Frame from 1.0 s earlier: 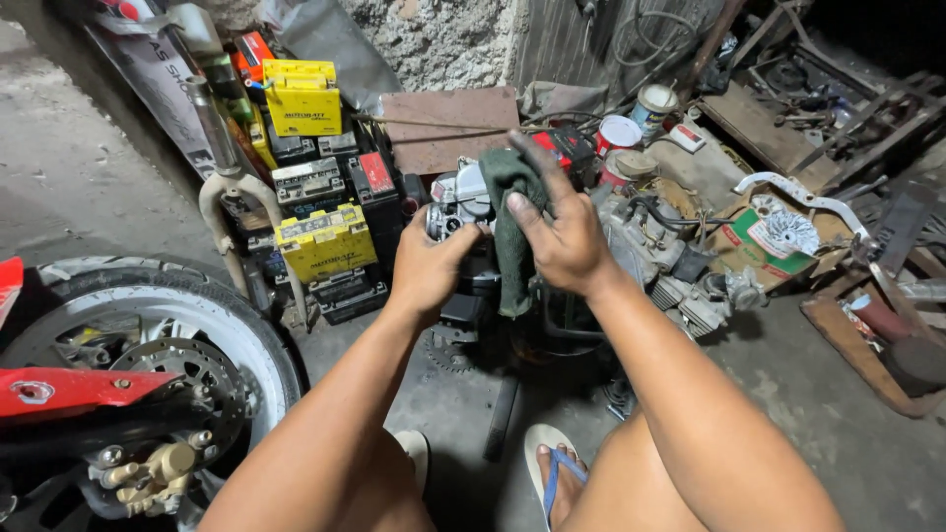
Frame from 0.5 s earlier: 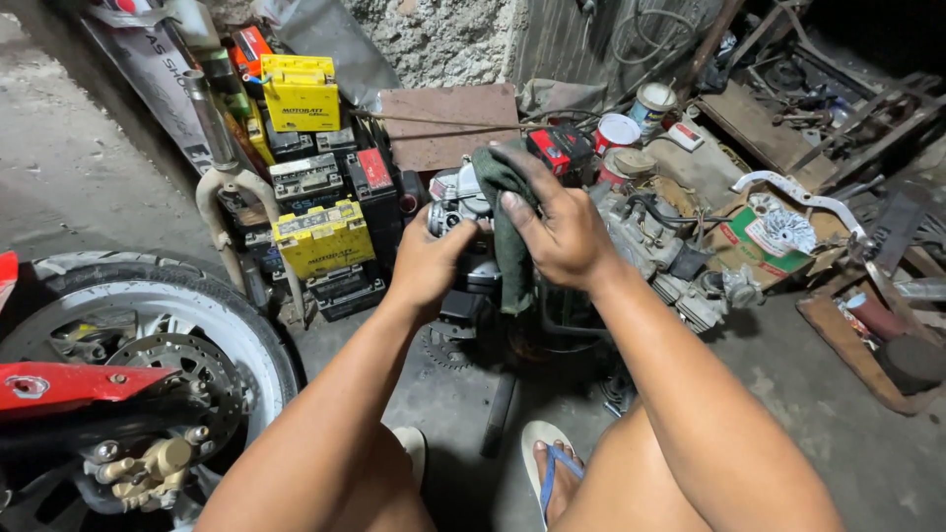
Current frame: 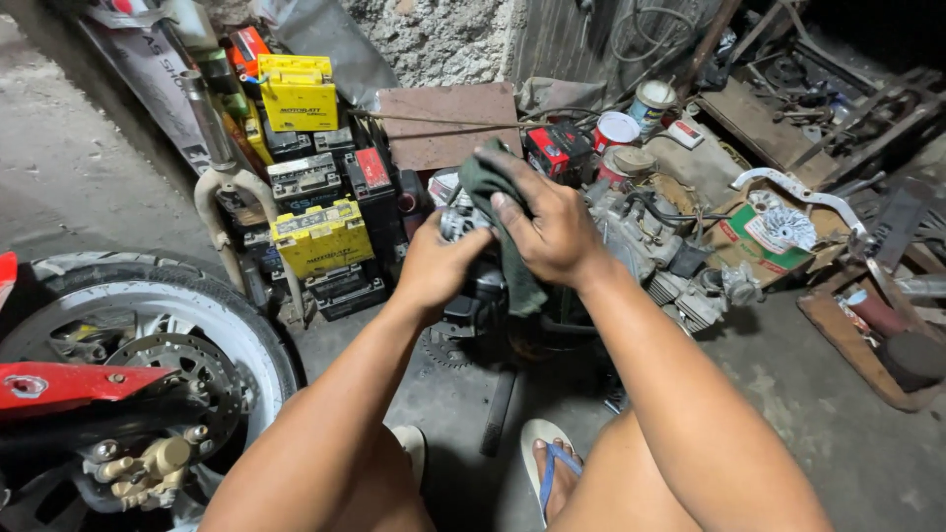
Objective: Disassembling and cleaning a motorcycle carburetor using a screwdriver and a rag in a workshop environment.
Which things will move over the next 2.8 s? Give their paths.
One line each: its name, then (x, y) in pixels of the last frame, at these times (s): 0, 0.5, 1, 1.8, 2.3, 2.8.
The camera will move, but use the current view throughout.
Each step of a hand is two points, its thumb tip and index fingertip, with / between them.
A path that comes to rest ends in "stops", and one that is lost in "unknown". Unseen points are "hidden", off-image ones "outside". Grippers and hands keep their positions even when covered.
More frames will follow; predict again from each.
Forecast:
silver metal carburetor: (461, 216) (456, 216) (449, 200) (445, 205) (433, 206) (440, 197)
dark green rag: (497, 207) (480, 194) (492, 196) (478, 190) (465, 194) (503, 217)
left hand: (495, 234)/(475, 225) (501, 213)/(479, 220) (483, 207)/(467, 207) (481, 213)/(458, 203) (469, 217)/(444, 206) (460, 209)/(443, 210)
right hand: (501, 199)/(477, 161) (489, 213)/(462, 173) (510, 202)/(487, 159) (494, 218)/(475, 173) (477, 222)/(457, 166) (517, 190)/(520, 130)

